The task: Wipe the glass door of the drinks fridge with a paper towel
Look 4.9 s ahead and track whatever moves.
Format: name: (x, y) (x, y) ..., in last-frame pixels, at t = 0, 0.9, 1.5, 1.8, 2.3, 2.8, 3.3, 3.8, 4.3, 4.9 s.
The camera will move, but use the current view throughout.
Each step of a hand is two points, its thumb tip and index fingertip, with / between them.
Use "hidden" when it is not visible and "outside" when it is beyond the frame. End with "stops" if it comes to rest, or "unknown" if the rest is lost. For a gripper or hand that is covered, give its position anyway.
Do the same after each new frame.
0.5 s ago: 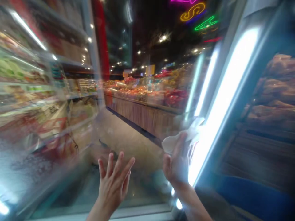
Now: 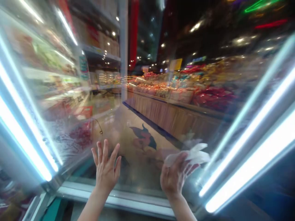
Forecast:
white paper towel: (188, 157) (124, 133) (92, 124) (116, 129) (89, 131) (78, 121) (137, 136) (168, 177) (197, 172) (170, 173)
left hand: (117, 157)/(118, 144) (114, 156)/(103, 144) (112, 151)/(97, 143) (113, 151)/(98, 142) (108, 151)/(90, 146) (92, 157)/(79, 151) (112, 155)/(102, 145) (128, 168)/(126, 157) (129, 175)/(128, 165) (120, 174)/(120, 164)
right hand: (159, 163)/(175, 153) (122, 154)/(118, 135) (102, 146)/(88, 128) (127, 150)/(109, 133) (98, 149)/(82, 128) (89, 139)/(77, 126) (130, 159)/(128, 146) (162, 183)/(171, 173) (173, 176)/(190, 172) (152, 183)/(166, 175)

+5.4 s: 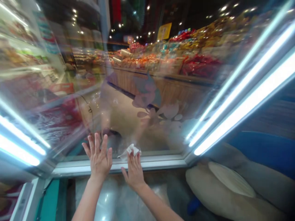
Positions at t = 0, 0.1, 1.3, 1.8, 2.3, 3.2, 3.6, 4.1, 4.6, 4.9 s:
white paper towel: (130, 152) (127, 148) (107, 151) (121, 147) (149, 136) (202, 114) (198, 104) (139, 99) (103, 85) (116, 123)
left hand: (109, 147)/(104, 136) (106, 147)/(100, 136) (74, 151)/(69, 138) (104, 151)/(99, 137) (120, 143)/(114, 132) (123, 141)/(119, 129) (114, 139)/(109, 127) (95, 137)/(85, 124) (98, 135)/(88, 123) (104, 131)/(93, 118)
right hand: (123, 159)/(129, 147) (118, 159)/(124, 145) (101, 164)/(99, 152) (116, 156)/(116, 146) (138, 149)/(145, 137) (176, 124)/(194, 112) (168, 119)/(187, 104) (127, 123)/(129, 103) (109, 119)/(96, 96) (124, 134)/(110, 118)

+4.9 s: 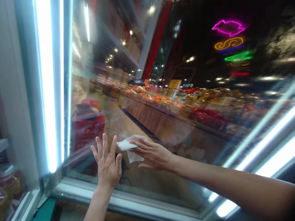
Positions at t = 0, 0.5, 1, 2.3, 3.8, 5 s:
white paper towel: (132, 147) (170, 143) (212, 112) (229, 14) outside outside
left hand: (119, 152)/(115, 137) (135, 162)/(136, 146) (132, 141)/(141, 120) (177, 49)/(188, 15) outside outside
right hand: (136, 162)/(129, 141) (161, 161)/(164, 142) (176, 134)/(207, 115) (198, 38)/outside outside (178, 15)/outside

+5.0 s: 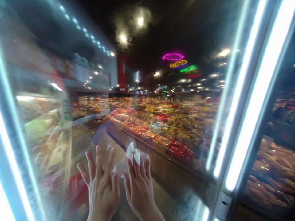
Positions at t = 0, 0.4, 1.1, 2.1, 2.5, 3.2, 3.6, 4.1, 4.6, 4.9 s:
white paper towel: (131, 159) (160, 158) (202, 128) (108, 119) (75, 115) (100, 73) (167, 79) (171, 120) (152, 143) (148, 166)
left hand: (113, 170)/(112, 151) (136, 166)/(138, 148) (155, 157)/(162, 142) (93, 119)/(89, 101) (58, 115)/(54, 99) (72, 111)/(67, 92) (132, 111)/(133, 94) (161, 120)/(163, 100) (132, 164)/(140, 150) (122, 168)/(129, 153)
right hand: (129, 169)/(131, 152) (152, 166)/(159, 150) (183, 146)/(199, 131) (105, 141)/(105, 108) (76, 143)/(69, 107) (96, 116)/(89, 81) (151, 116)/(155, 85) (166, 132)/(171, 105) (149, 161)/(151, 146) (144, 171)/(144, 157)

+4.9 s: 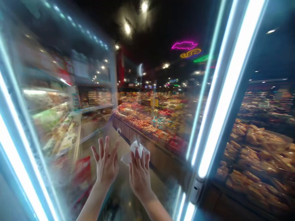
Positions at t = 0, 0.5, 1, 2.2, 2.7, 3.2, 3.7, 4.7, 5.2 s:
white paper towel: (136, 153) (120, 141) (89, 131) (103, 129) (132, 141) (143, 158) (125, 147) (79, 165) (65, 155)
left hand: (114, 153)/(118, 141) (98, 157)/(98, 144) (100, 143)/(94, 129) (117, 147)/(119, 134) (139, 153)/(145, 142) (145, 163)/(155, 155) (131, 164)/(139, 156) (91, 166)/(90, 157) (78, 159)/(72, 149)
right hand: (133, 158)/(132, 145) (118, 156)/(115, 143) (119, 148)/(115, 139) (149, 147)/(154, 136) (154, 151)/(157, 141) (164, 148)/(168, 138) (151, 154)/(153, 143) (120, 154)/(123, 143) (115, 154)/(119, 143)

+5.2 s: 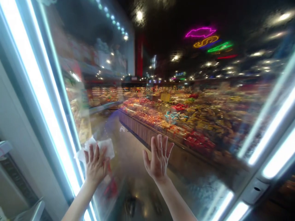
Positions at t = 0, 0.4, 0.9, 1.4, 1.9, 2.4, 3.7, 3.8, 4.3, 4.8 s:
white paper towel: (95, 150) (84, 136) (95, 131) (140, 143) (144, 124) (146, 110) (121, 121) (142, 150) (124, 166) (89, 157)
left hand: (106, 155)/(103, 144) (101, 148)/(94, 135) (110, 140)/(102, 130) (143, 149)/(153, 140) (159, 138)/(169, 124) (163, 132)/(173, 118) (141, 138)/(144, 124) (145, 152)/(153, 142) (126, 167)/(134, 159) (107, 165)/(104, 156)
right hand: (145, 150)/(154, 139) (138, 154)/(144, 143) (147, 151)/(158, 140) (174, 138)/(186, 126) (181, 137)/(192, 124) (184, 138)/(197, 126) (175, 148)/(182, 136) (172, 148)/(178, 136) (159, 155)/(167, 145) (160, 161)/(167, 153)

